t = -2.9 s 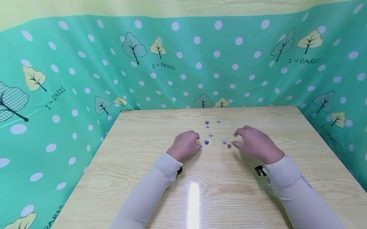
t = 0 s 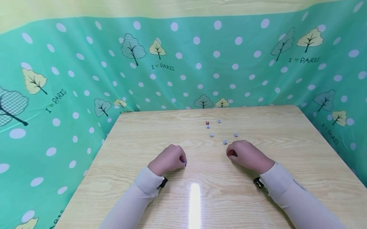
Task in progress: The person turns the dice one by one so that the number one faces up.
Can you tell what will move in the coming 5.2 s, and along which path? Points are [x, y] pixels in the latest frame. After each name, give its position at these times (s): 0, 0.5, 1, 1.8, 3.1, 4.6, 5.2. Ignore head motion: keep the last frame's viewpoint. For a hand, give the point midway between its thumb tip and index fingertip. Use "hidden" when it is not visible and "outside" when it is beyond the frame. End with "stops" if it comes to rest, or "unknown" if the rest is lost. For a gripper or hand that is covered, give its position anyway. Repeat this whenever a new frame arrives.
red die: [230, 155] [232, 169] [230, 171] [230, 171] [228, 174] stops
right hand: [228, 158] [231, 173] [227, 176] stops

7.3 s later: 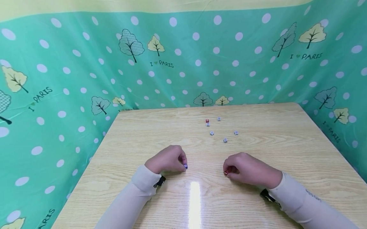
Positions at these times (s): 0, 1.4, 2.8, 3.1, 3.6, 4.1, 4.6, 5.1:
red die: [226, 173] [227, 171] [227, 173] [228, 174] [228, 175] [229, 173] [234, 169] [244, 162]
right hand: [225, 177] [224, 177] [225, 176] [227, 176] [228, 176] [229, 176] [235, 172] [244, 164]

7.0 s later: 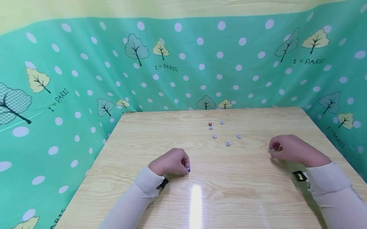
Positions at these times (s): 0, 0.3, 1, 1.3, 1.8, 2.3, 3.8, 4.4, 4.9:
white die: [228, 144] [228, 144] [228, 144] [228, 148] [236, 164] [237, 173] stops
right hand: [269, 154] [251, 149] [226, 147] [228, 152] [235, 167] [236, 178] stops

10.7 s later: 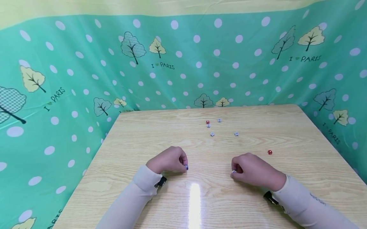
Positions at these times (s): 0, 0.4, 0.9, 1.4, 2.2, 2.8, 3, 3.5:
white die: [233, 172] [232, 171] [231, 171] [233, 170] [253, 155] [265, 151] [267, 151] [269, 152]
right hand: [233, 176] [230, 175] [231, 174] [233, 174] [254, 159] [265, 154] [267, 154] [270, 156]

